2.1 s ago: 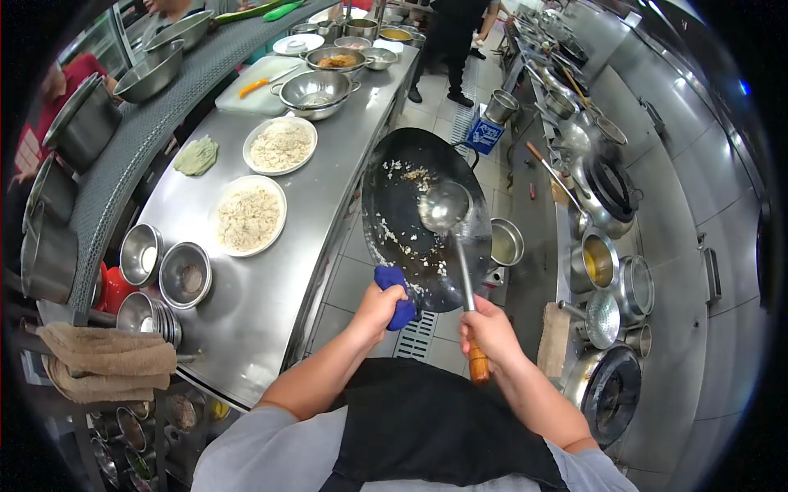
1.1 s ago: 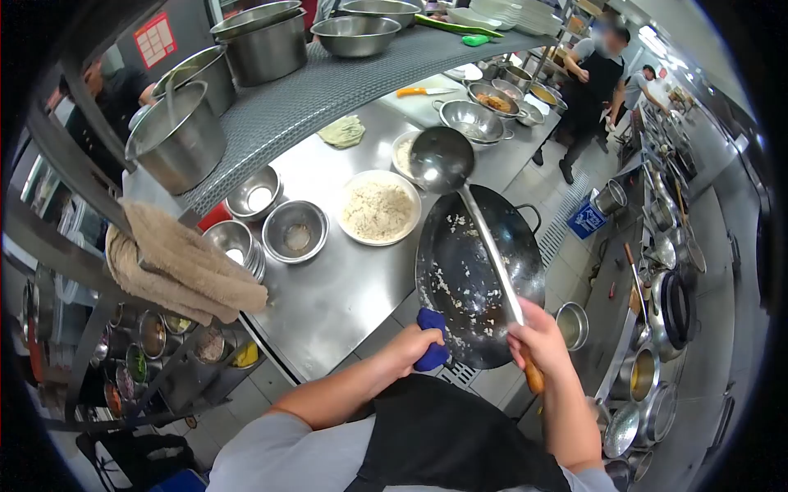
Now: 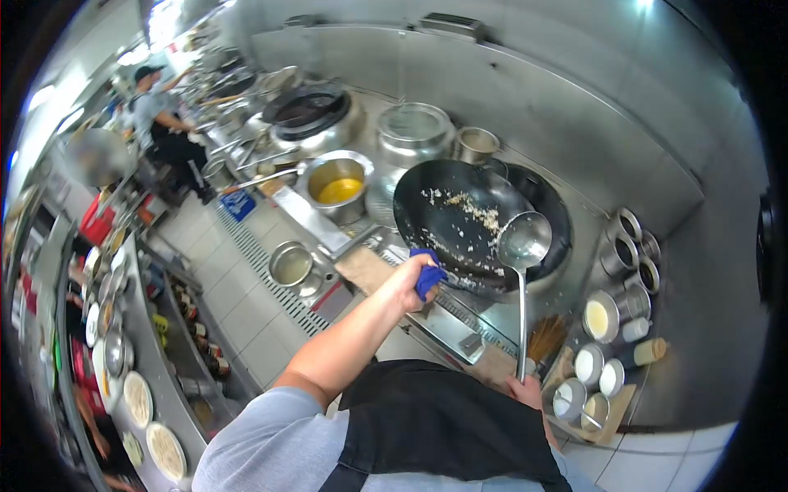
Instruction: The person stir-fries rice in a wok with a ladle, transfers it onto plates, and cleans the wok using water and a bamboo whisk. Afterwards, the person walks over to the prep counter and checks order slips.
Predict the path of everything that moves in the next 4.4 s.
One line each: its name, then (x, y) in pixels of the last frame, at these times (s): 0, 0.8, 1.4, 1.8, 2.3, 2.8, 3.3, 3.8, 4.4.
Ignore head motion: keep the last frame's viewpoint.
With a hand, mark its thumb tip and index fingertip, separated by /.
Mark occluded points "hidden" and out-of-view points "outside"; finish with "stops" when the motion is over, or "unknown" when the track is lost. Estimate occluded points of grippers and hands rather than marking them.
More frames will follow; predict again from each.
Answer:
black wok: (465, 225) (484, 221) stops
steel ladle with wooden handle: (522, 293) (507, 227) hidden hidden hidden outside outside outside hidden
blue cloth: (427, 273) (403, 283) (351, 330) (349, 353) (268, 433) (183, 479) (250, 476) (264, 453) (253, 477)
left hand: (433, 263)/(433, 270) (415, 275)/(420, 281) (356, 320)/(363, 313) (329, 347)/(331, 331) (229, 421)/(235, 416) (151, 474)/(159, 470) (212, 477)/(225, 477) (264, 462)/(267, 453) (228, 478)/(243, 468)
right hand: (506, 378)/(512, 388) (532, 278)/(539, 266) (368, 327)/(356, 307) (354, 345)/(347, 337) (288, 424)/(285, 415) (202, 468)/(199, 462) (267, 456)/(270, 458) (261, 443)/(264, 445) (248, 466)/(246, 465)

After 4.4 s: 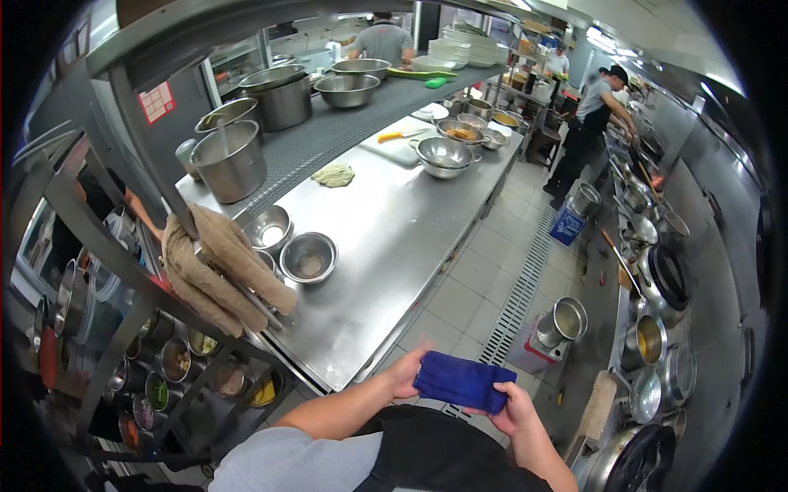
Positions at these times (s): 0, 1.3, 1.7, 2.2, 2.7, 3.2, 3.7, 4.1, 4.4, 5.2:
blue cloth: (463, 381) (454, 362) (422, 372) (355, 380) (334, 390) (349, 370) (360, 364) (369, 356) (364, 351) (471, 359)
left hand: (436, 346)/(455, 362) (462, 348)/(455, 355) (434, 383)/(422, 364) (348, 367)/(357, 374) (298, 374)/(329, 378) (322, 352)/(352, 353) (332, 335)/(364, 342) (345, 332)/(379, 343) (339, 329)/(371, 338) (494, 349)/(486, 360)
right hand: (497, 383)/(479, 373) (474, 357)/(454, 355) (446, 363)/(426, 365) (396, 353)/(389, 357) (348, 409)/(331, 383) (352, 409)/(337, 362) (366, 403)/(346, 362) (364, 394)/(347, 352) (358, 388)/(345, 344) (538, 434)/(553, 422)

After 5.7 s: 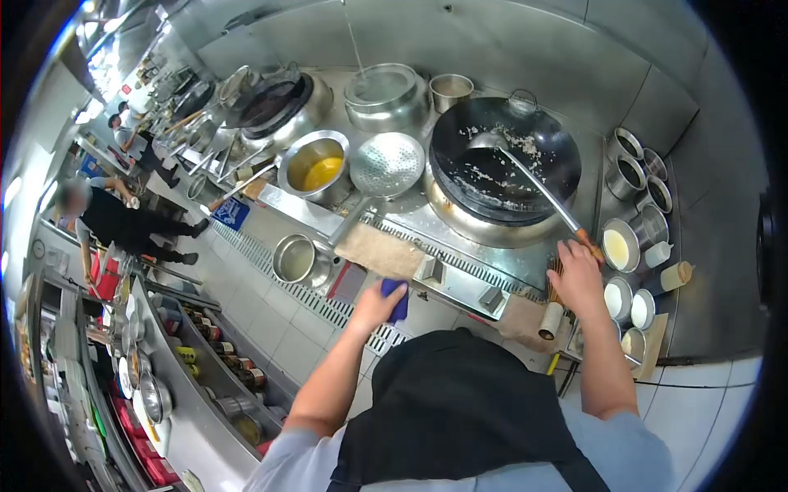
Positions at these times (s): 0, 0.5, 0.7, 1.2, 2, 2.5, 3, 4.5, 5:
steel ladle with wooden handle: (537, 186) (536, 177) (523, 144) (457, 95) (455, 80) (397, 99) (400, 111) (391, 99) (413, 84)
blue cloth: (395, 299) (402, 251) (407, 259) (400, 254) (391, 257) stops
perforated steel skimmer: (385, 167) (385, 167) (385, 167) (385, 167) (388, 168) (387, 162) (380, 130) (384, 174) (384, 173)
left hand: (405, 281)/(396, 283) (410, 240)/(398, 239) (409, 262)/(398, 250) (395, 248)/(384, 231) (350, 236)/(340, 231) (372, 208)/(371, 211) (368, 171)/(366, 174) (348, 230)/(346, 230) (373, 310)/(369, 310)
right hand: (552, 271)/(562, 243) (582, 251)/(588, 225) (556, 222)/(561, 216) (466, 104)/(469, 105) (462, 91)/(467, 93) (398, 103)/(399, 107) (412, 125)/(415, 128) (391, 110)/(395, 115) (425, 84)/(415, 91)

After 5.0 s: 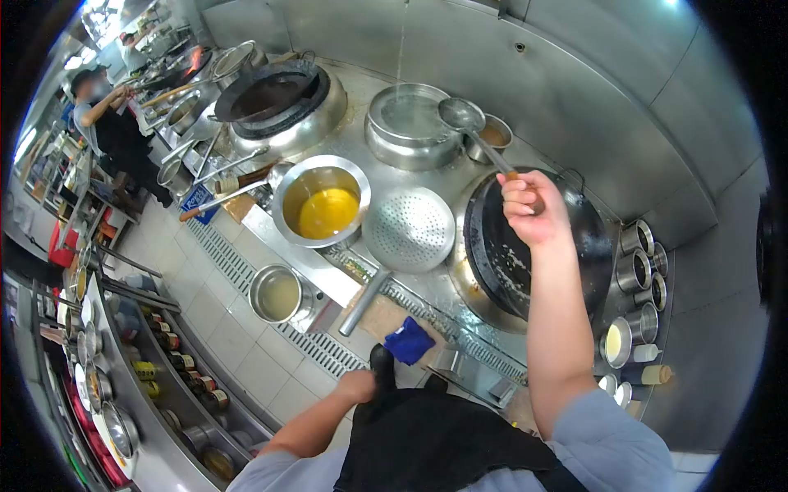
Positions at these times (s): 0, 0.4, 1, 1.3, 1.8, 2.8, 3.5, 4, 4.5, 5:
steel ladle with wooden handle: (488, 150) (574, 240) (575, 190) (477, 128) (440, 116) (445, 138) (460, 96) (445, 141) (559, 196) (627, 286)
left hand: (375, 386)/(369, 381) (460, 406)/(468, 396) (384, 398)/(380, 392) (336, 462)/(330, 457) (313, 424)/(309, 421) (309, 410)/(302, 409) (311, 414)/(305, 412) (301, 402)/(297, 400) (416, 351)/(408, 348) (541, 323)/(527, 318)
right hand: (523, 176)/(506, 177) (609, 279)/(591, 273) (577, 257)/(575, 244) (493, 167)/(493, 171) (467, 116)/(452, 117) (455, 153)/(457, 153) (457, 131)/(458, 134) (457, 151)/(459, 155) (576, 228)/(561, 226) (621, 333)/(618, 334)

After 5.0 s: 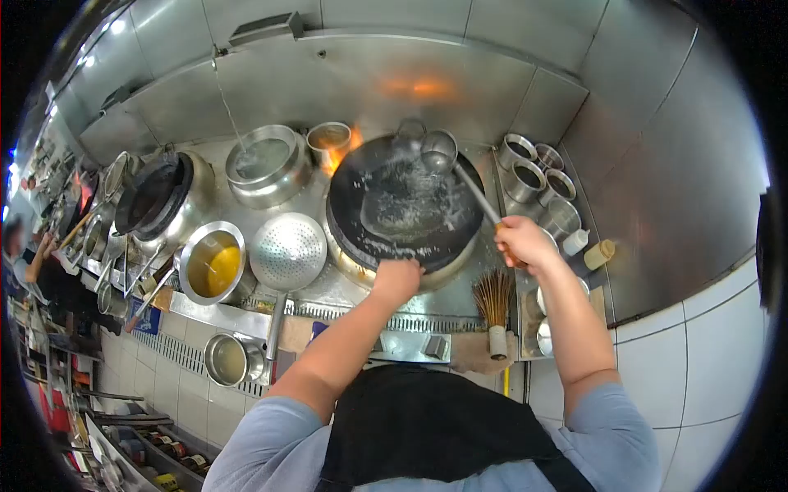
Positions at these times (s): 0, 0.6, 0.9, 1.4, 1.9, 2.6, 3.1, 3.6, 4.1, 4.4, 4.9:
steel ladle with wooden handle: (474, 192) (409, 260) (378, 252) (382, 243) (347, 261) (331, 254) (344, 252) (345, 247) (346, 250) (329, 254) (330, 263)
bamboo whisk: (495, 310) (495, 310) (495, 303) (495, 323) (389, 219) (375, 208) (381, 219) (393, 213) (401, 181) (408, 164) (420, 165)
left hand: (424, 270)/(411, 273) (394, 261)/(392, 262) (352, 298)/(369, 308) (373, 315)/(354, 283) (322, 294)/(316, 279) (294, 289)/(296, 270) (301, 291)/(306, 269) (298, 292)/(307, 266) (305, 292)/(305, 273) (272, 300)/(270, 289) (286, 321)/(279, 323)
right hand: (495, 236)/(495, 238) (429, 295)/(418, 305) (483, 337)/(498, 312) (505, 345)/(511, 320) (426, 221)/(418, 218) (417, 214)/(405, 207) (415, 226)/(408, 207) (431, 220)/(420, 217) (423, 208)/(412, 196) (441, 185)/(431, 162) (461, 200)/(457, 163)

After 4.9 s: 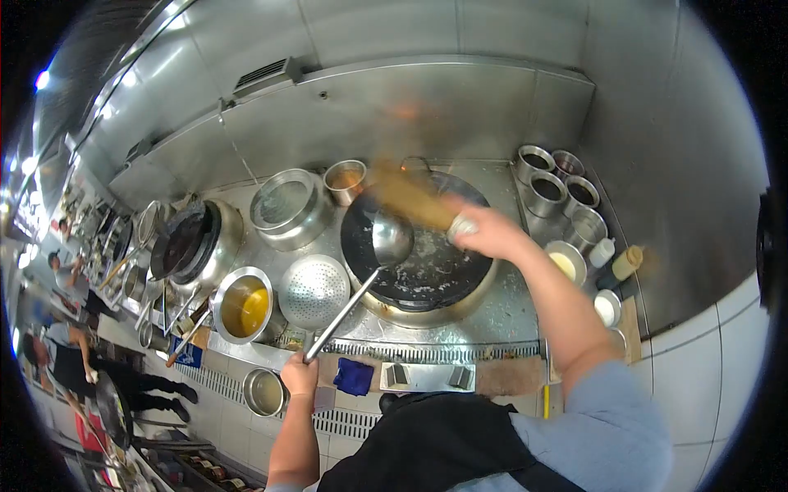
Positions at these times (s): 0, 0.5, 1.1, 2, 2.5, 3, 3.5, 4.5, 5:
steel ladle with wooden handle: (352, 301) (344, 289) (345, 284) (313, 254) (314, 324) (315, 342) stops
blue cloth: (353, 376) (353, 376) (353, 376) (353, 376) (353, 376) (353, 376) (353, 376) (351, 372) (325, 367)
bamboo whisk: (421, 202) (471, 186) (451, 189) (411, 242) (444, 237) (419, 272) (494, 280) (383, 224) (370, 268)
left hand: (312, 358)/(306, 360) (330, 359)/(324, 363) (354, 365)/(350, 372) (325, 341)/(321, 347) (317, 384)/(307, 380) (422, 324)/(422, 323) (451, 336)/(438, 335) (362, 382)/(345, 376) (325, 363)/(332, 355)
right hand: (464, 234)/(457, 195) (485, 235)/(487, 199) (469, 231)/(473, 198) (441, 281)/(436, 243) (480, 263)/(447, 268) (457, 313)/(439, 306) (505, 321)/(499, 313) (398, 244)/(403, 243) (400, 265)/(405, 262)

